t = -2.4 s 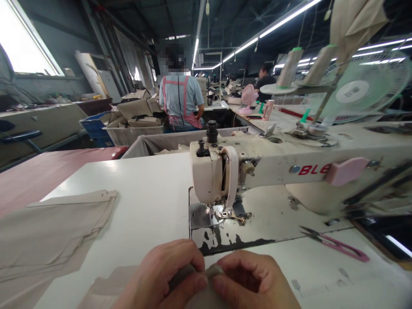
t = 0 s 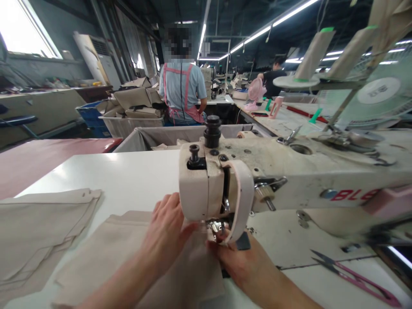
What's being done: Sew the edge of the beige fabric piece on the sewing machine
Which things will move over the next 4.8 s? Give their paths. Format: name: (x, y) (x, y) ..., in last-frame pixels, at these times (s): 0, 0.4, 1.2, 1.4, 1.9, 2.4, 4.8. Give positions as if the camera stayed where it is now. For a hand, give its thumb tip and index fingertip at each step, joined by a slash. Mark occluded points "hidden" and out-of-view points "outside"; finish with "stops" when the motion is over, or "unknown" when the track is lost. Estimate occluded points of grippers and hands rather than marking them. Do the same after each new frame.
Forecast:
beige fabric piece: (145, 264) (137, 267) (140, 266) (138, 265) (139, 266) (140, 266) (155, 293)
left hand: (198, 231)/(197, 226) (205, 285)/(205, 283) (210, 297)/(217, 293) (210, 304)/(217, 295) (214, 306)/(218, 298) outside/(218, 298) outside/(200, 292)
right hand: (214, 246)/(204, 252) (213, 289)/(214, 255) (205, 296)/(200, 265) (202, 301)/(198, 277) (205, 307)/(197, 307) (208, 297)/outside outside/(211, 275)

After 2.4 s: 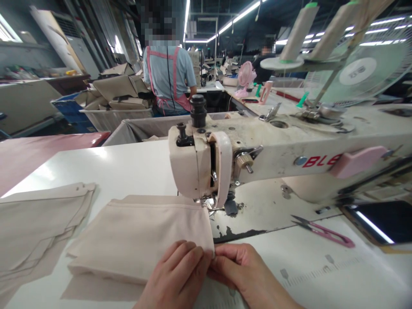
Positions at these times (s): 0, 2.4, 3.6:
beige fabric piece: (143, 239) (159, 261) (165, 251)
left hand: (208, 267)/(213, 257) (200, 271)/(198, 256) (208, 238)/(219, 220)
right hand: (205, 255)/(199, 273) (212, 293)/(207, 241) (206, 235)/(200, 231)

